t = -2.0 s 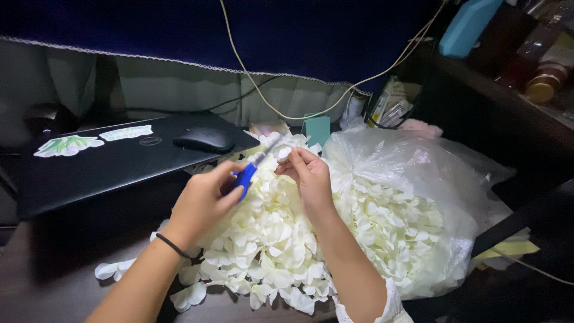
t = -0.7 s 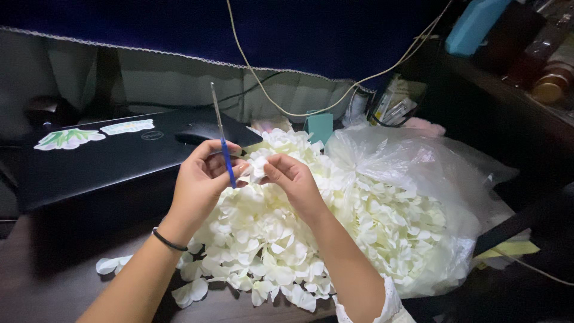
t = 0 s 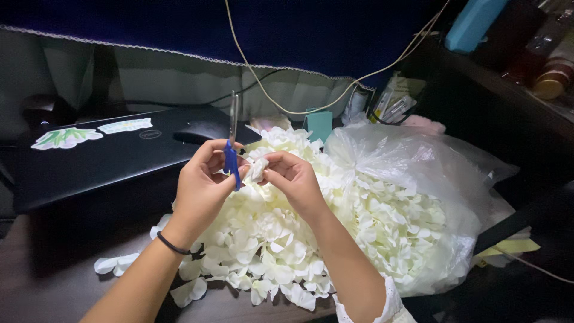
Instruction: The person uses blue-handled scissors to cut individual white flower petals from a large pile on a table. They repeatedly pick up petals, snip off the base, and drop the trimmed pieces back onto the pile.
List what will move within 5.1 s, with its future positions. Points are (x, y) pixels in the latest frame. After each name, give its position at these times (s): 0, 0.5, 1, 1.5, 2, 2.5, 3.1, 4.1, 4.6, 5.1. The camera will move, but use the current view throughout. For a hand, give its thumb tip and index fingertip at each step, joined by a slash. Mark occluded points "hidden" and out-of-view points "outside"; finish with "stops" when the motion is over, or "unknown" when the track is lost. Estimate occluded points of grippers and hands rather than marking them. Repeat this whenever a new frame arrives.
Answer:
blue-handled scissors: (231, 145) (245, 155) (219, 146) (228, 148) (235, 154) (250, 165) (214, 148) (220, 148) (236, 152) (244, 171)
small sprig of white petals: (257, 169) (257, 166) (255, 168) (257, 164) (253, 164) (259, 172) (251, 171) (256, 167) (263, 163) (286, 147)
left hand: (247, 170)/(240, 148) (250, 175)/(244, 153) (242, 166)/(235, 149) (249, 171)/(241, 154) (253, 177)/(243, 154) (246, 182)/(253, 154) (244, 171)/(235, 157) (241, 168)/(239, 155) (247, 178)/(246, 148) (246, 196)/(238, 179)
right hand: (264, 172)/(261, 161) (265, 169)/(265, 167) (269, 166)/(264, 168) (264, 165)/(258, 158) (261, 171)/(261, 160) (260, 171)/(261, 168) (260, 174)/(257, 175) (257, 176)/(263, 178) (266, 165)/(266, 166) (285, 152)/(282, 147)

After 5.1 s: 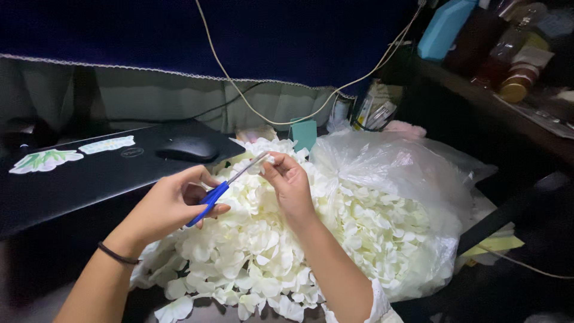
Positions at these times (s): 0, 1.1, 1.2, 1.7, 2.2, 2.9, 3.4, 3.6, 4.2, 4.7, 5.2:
left hand: (227, 210)/(220, 194) (226, 210)/(214, 204) (226, 211)/(215, 206) (225, 210)/(217, 206) (224, 211)/(219, 204) (229, 211)/(219, 208) (227, 211)/(223, 205) (226, 211)/(222, 204) (228, 212)/(221, 208) (227, 208)/(221, 201) (228, 212)/(222, 206)

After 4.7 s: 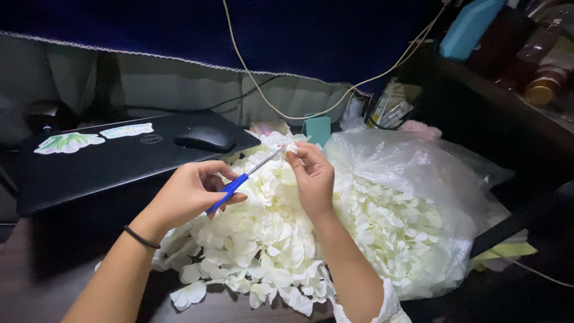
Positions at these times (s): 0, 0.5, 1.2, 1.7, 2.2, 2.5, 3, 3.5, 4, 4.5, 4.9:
blue-handled scissors: (243, 178) (244, 180) (241, 172) (240, 158) (210, 142) (207, 140) (224, 156) (236, 168) (232, 165) (242, 171) (233, 165)
small sprig of white petals: (291, 149) (291, 150) (273, 158) (252, 169) (261, 168) (261, 170) (270, 168) (248, 177) (239, 176) (249, 180) (240, 176)
left hand: (244, 197)/(238, 190) (246, 201)/(240, 194) (242, 193)/(239, 184) (239, 182)/(235, 157) (225, 164)/(216, 144) (224, 164)/(218, 141) (239, 178)/(241, 154) (247, 184)/(245, 174) (243, 179)/(242, 173) (250, 186)/(244, 174) (245, 180)/(245, 177)
right hand: (290, 156)/(286, 153) (290, 155)/(287, 150) (272, 166)/(271, 162) (257, 176)/(258, 172) (270, 167)/(263, 166) (269, 168)/(267, 168) (264, 174)/(265, 160) (260, 176)/(258, 172) (263, 171)/(261, 171) (260, 177)/(257, 176) (262, 173)/(260, 175)

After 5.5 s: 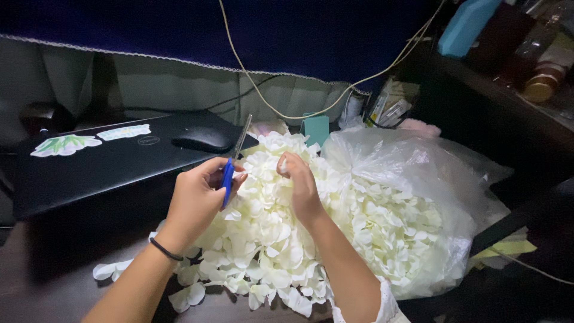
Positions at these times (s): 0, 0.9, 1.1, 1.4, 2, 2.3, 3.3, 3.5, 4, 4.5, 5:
blue-handled scissors: (231, 163) (230, 164) (230, 164) (231, 165) (235, 166) (227, 162) (230, 161) (232, 162) (222, 158) (224, 158) (240, 173)
small sprig of white petals: (239, 175) (245, 175) (244, 177) (245, 175) (246, 173) (248, 169) (247, 171) (247, 169) (248, 181) (249, 172) (266, 162)
left hand: (244, 178)/(242, 173) (242, 178)/(242, 177) (243, 179)/(242, 177) (246, 180)/(244, 180) (241, 186)/(244, 179) (236, 181)/(241, 174) (246, 183)/(244, 180) (248, 183)/(244, 182) (241, 176)/(237, 177) (242, 177)/(237, 178) (245, 192)/(238, 180)
right hand: (288, 164)/(286, 173) (248, 185)/(256, 164) (247, 190)/(257, 170) (253, 181)/(255, 177) (253, 180)/(250, 172) (263, 169)/(261, 168) (263, 170)/(261, 168) (260, 177)/(256, 164) (258, 186)/(259, 180) (267, 178)/(257, 177) (267, 170)/(264, 155)

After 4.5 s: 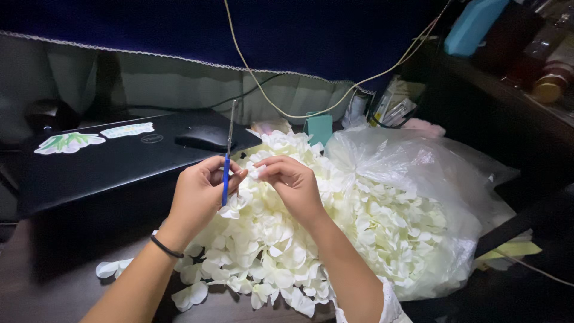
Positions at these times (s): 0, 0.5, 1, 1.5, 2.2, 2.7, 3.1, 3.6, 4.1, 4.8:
blue-handled scissors: (227, 158) (243, 173) (240, 181) (241, 181) (239, 181) (233, 169) (223, 156) (223, 152) (216, 150) (214, 148)
small sprig of white petals: (252, 171) (270, 161) (285, 152) (283, 154) (283, 153) (282, 154) (231, 168) (237, 166) (234, 164) (234, 171)
left hand: (245, 176)/(240, 177) (248, 191)/(241, 180) (231, 197)/(231, 181) (238, 200)/(234, 185) (237, 200)/(233, 184) (237, 185)/(230, 173) (235, 174)/(235, 166) (243, 175)/(236, 156) (234, 172)/(231, 157) (237, 170)/(234, 154)
right hand: (270, 178)/(260, 177) (270, 170)/(268, 155) (284, 161)/(283, 144) (279, 164)/(278, 146) (279, 162)/(280, 143) (288, 161)/(285, 144) (258, 186)/(254, 166) (255, 187)/(253, 169) (265, 180)/(264, 161) (269, 170)/(273, 170)

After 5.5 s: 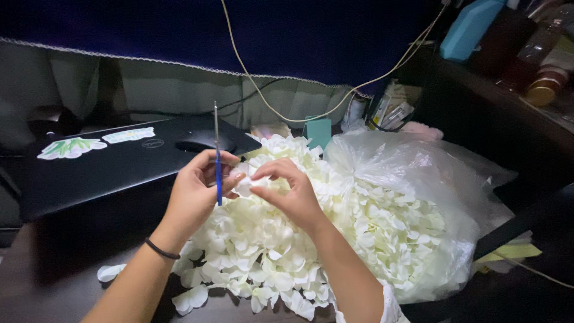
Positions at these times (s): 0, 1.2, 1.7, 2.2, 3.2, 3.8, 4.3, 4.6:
blue-handled scissors: (218, 154) (228, 161) (223, 161) (227, 163) (223, 162) (219, 160) (223, 164) (216, 156)
left hand: (241, 177)/(236, 162) (245, 184)/(246, 172) (241, 179)/(239, 179) (245, 180)/(241, 182) (244, 182)/(242, 169) (240, 178)/(236, 167) (246, 183)/(240, 170) (240, 177)/(236, 166)
right hand: (255, 190)/(256, 178) (263, 178)/(264, 172) (254, 190)/(256, 164) (260, 177)/(257, 171) (259, 181)/(253, 170) (259, 182)/(257, 170) (250, 191)/(256, 185) (256, 185)/(259, 179)

